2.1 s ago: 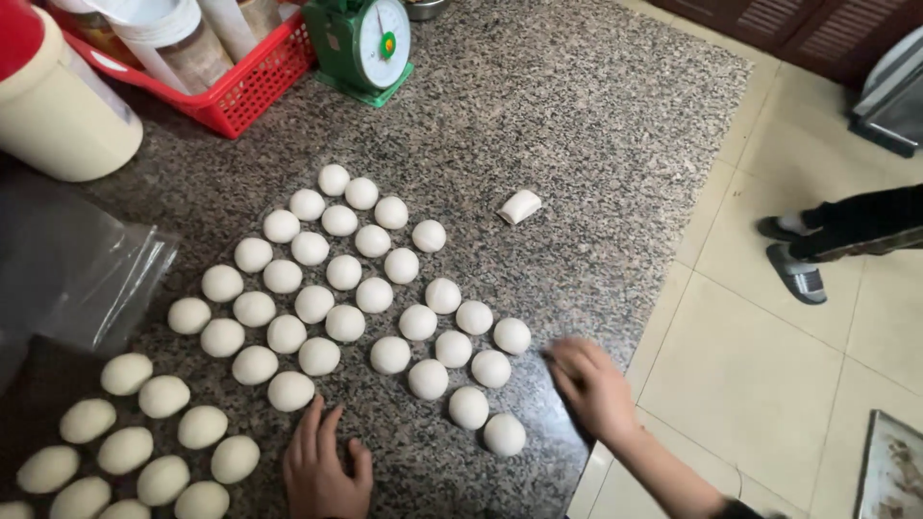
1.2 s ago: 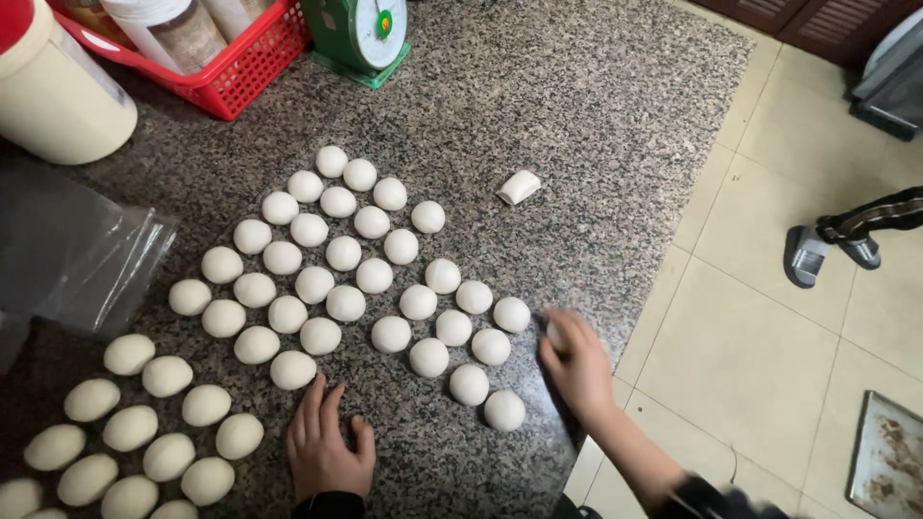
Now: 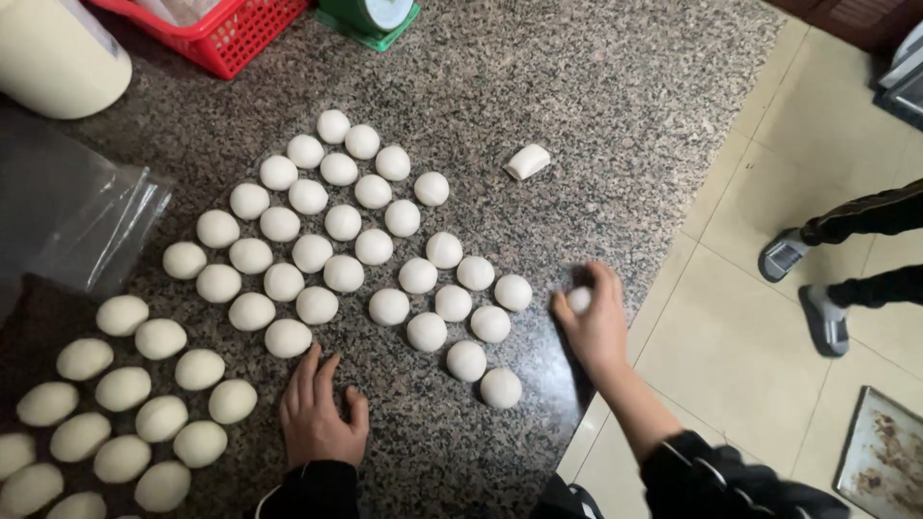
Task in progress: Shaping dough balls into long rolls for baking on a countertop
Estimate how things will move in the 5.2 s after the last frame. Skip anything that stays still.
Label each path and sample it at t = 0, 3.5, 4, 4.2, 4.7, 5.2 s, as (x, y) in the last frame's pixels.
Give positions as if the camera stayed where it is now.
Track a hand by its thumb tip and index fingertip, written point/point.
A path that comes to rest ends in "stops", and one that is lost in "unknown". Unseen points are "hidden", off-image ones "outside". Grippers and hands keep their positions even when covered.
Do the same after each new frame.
white dough ball: (578, 300) (531, 348) stops
white dough piece: (528, 161) hidden hidden (601, 301) (605, 299) (600, 304)
right hand: (556, 294)/(587, 264) (544, 266)/(538, 239) (545, 255)/(541, 238) (588, 305)/(586, 284) (587, 311)/(587, 289) (582, 303)/(586, 279)

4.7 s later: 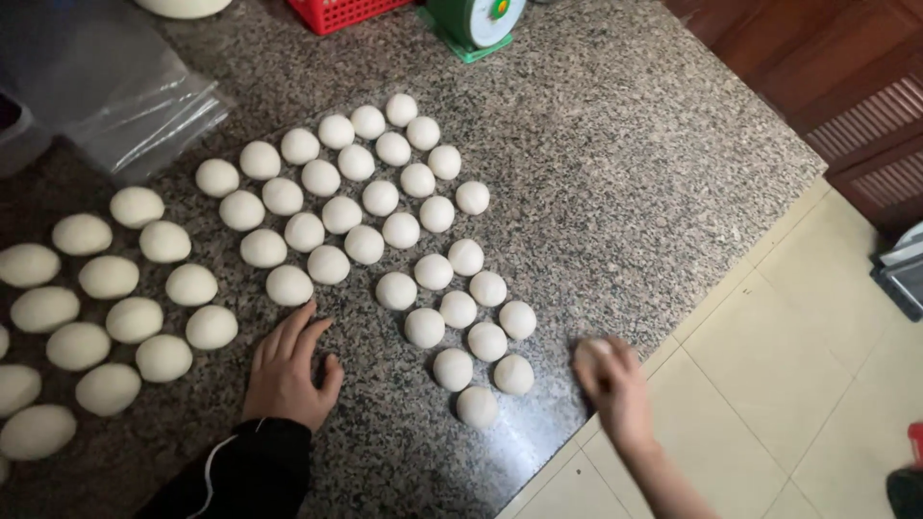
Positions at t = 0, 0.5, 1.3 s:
white dough piece: (597, 353) (591, 357) (542, 350)
right hand: (575, 360)/(581, 339) (573, 351)/(584, 329) (533, 371)/(556, 337)

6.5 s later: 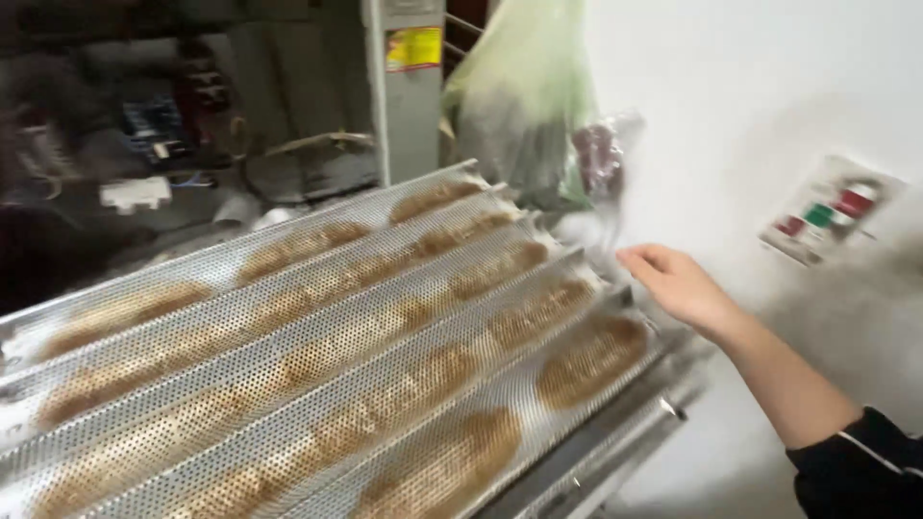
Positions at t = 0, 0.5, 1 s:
perforated metal baguette tray: (339, 360) (351, 361) (353, 388)
right hand: (626, 250)/(622, 251) (583, 224)/(571, 239) (600, 251)/(582, 253)

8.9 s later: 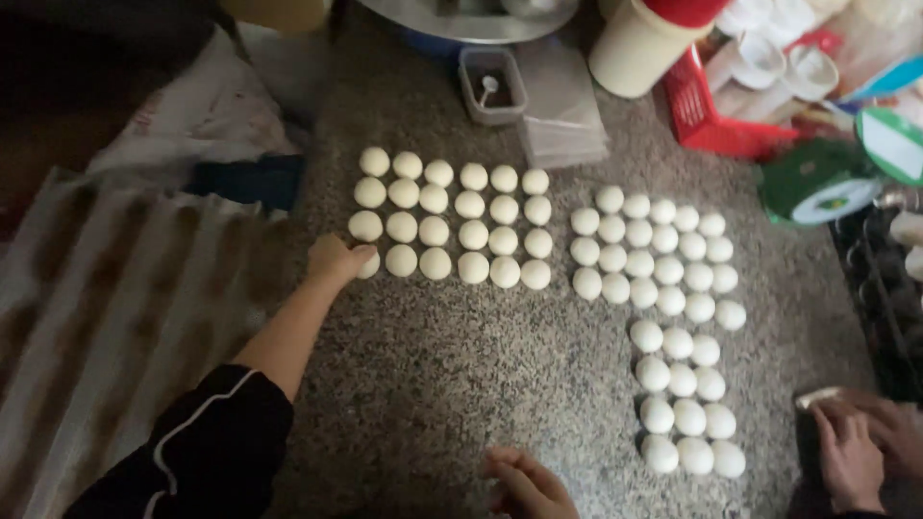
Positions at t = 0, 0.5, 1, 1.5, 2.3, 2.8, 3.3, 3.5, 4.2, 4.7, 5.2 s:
white dough piece: (365, 262) (440, 408) (486, 393) (496, 347) (483, 414) (581, 276) (471, 376) (473, 377) (478, 379) (462, 369) (462, 371)
left hand: (375, 247)/(355, 262) (443, 408)/(436, 391) (491, 413)/(490, 414) (503, 331)/(490, 349) (450, 358)/(483, 399) (427, 404)/(429, 407) (459, 368)/(462, 343) (468, 386)/(464, 362) (467, 383)/(464, 350) (464, 424)/(471, 382) (471, 421)/(470, 379)
right hand: (495, 463)/(490, 459) (475, 392)/(440, 405) (504, 363)/(492, 394) (529, 342)/(490, 363) (514, 388)/(444, 408) (585, 331)/(576, 292) (488, 386)/(477, 352) (481, 401)/(477, 355) (491, 377)/(483, 355) (469, 429)/(470, 389) (464, 420)/(472, 381)

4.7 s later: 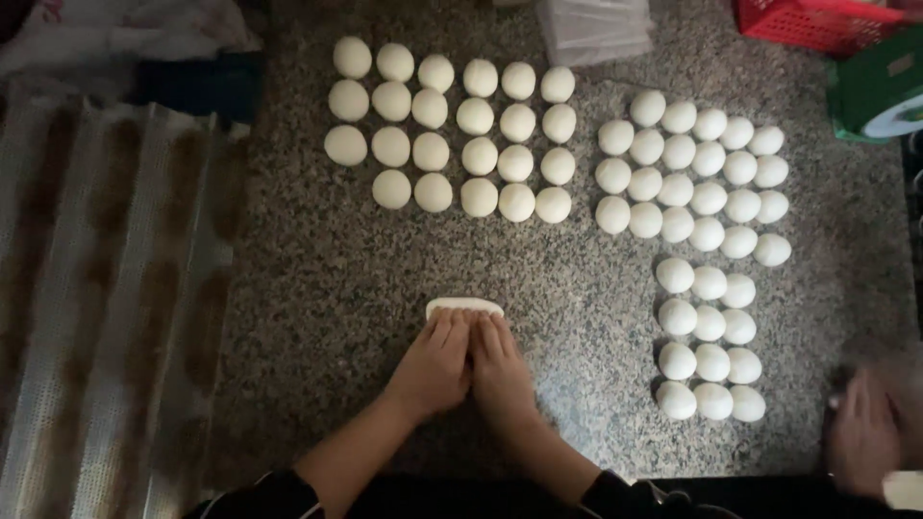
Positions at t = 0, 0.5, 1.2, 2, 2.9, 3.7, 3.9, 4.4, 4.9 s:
white dough piece: (464, 307) (464, 306) (464, 308) (465, 319) (464, 330) (464, 337) (463, 337) (464, 341) hidden
left hand: (467, 357)/(474, 315) (473, 354)/(473, 312) (470, 355)/(475, 311) (472, 375)/(475, 333) (468, 376)/(477, 345) (469, 387)/(472, 358) (464, 389)/(467, 350) (463, 389)/(468, 352) (478, 398)/(456, 339)
right hand: (471, 359)/(473, 320) (466, 351)/(474, 313) (470, 354)/(476, 314) (468, 370)/(475, 332) (463, 381)/(472, 347) (462, 389)/(470, 352) (468, 382)/(470, 349) (460, 392)/(464, 355) (451, 401)/(455, 345)

